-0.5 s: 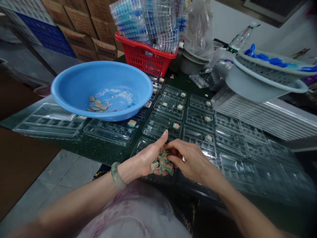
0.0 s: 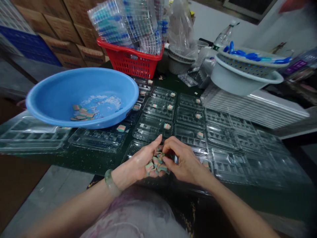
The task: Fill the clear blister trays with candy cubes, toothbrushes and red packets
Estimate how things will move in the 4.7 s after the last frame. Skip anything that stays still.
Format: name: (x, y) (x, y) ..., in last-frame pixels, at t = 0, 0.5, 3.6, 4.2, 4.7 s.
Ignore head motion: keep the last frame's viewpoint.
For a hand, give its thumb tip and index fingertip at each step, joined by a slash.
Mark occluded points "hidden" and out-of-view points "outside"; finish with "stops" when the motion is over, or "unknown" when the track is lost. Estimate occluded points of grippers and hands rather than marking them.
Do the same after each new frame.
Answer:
handful of striped candy pieces: (157, 165) (160, 160) (153, 152) (153, 157) (151, 167)
striped candy cube: hidden (174, 147) (223, 115) (223, 120) (223, 120)
left hand: (162, 136)/(165, 156) (170, 141)/(167, 154) (160, 143)/(163, 143) (155, 136)/(161, 146) (159, 143)/(160, 155)
right hand: (167, 158)/(165, 157) (172, 146)/(174, 144) (226, 116)/(225, 116) (168, 161)/(159, 155) (163, 163)/(153, 161)

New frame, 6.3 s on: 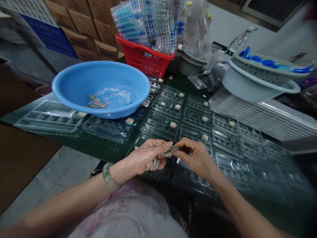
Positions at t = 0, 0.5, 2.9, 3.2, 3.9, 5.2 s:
handful of striped candy pieces: (158, 159) (160, 155) hidden (158, 148) (164, 155) (156, 156)
striped candy cube: (173, 150) (176, 145) (234, 136) (235, 136) stops
right hand: (173, 152)/(173, 153) (176, 146)/(176, 148) (235, 138)/(236, 138) (237, 137)/(239, 136) (180, 153)/(175, 147) (176, 152)/(175, 152)

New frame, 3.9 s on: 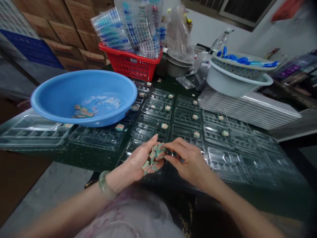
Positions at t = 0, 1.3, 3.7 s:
handful of striped candy pieces: (154, 157) (147, 160) (151, 156)
striped candy cube: hidden (162, 150) (234, 156)
left hand: (158, 136)/(161, 152) (155, 144)/(163, 146) (159, 144)/(165, 146)
right hand: (169, 154)/(164, 149) (166, 153)/(165, 153) (243, 157)/(238, 156)

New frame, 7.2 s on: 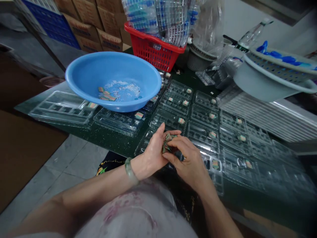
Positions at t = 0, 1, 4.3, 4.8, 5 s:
handful of striped candy pieces: (168, 143) (173, 147) hidden hidden hidden
striped candy cube: hidden (176, 145) (283, 172) (284, 173) (282, 177)
left hand: (164, 125)/(179, 132) (177, 126)/(184, 140) unknown
right hand: (167, 152)/(166, 149) (178, 149)/(176, 143) (288, 175)/(287, 173) (293, 177)/(287, 174) (315, 179)/(312, 179)

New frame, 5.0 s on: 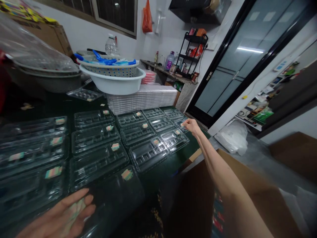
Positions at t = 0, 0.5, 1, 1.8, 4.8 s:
handful of striped candy pieces: hidden (61, 226) outside outside hidden
right hand: (183, 124)/(183, 125) (113, 184)/(114, 182) (67, 226)/(60, 236) (69, 235)/outside unknown

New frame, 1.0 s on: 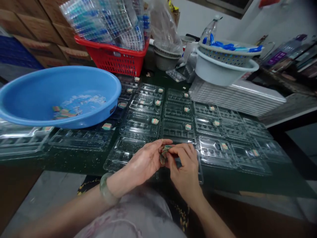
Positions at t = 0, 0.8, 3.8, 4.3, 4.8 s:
striped candy cube: (167, 149) (168, 151) hidden (243, 125) (242, 125)

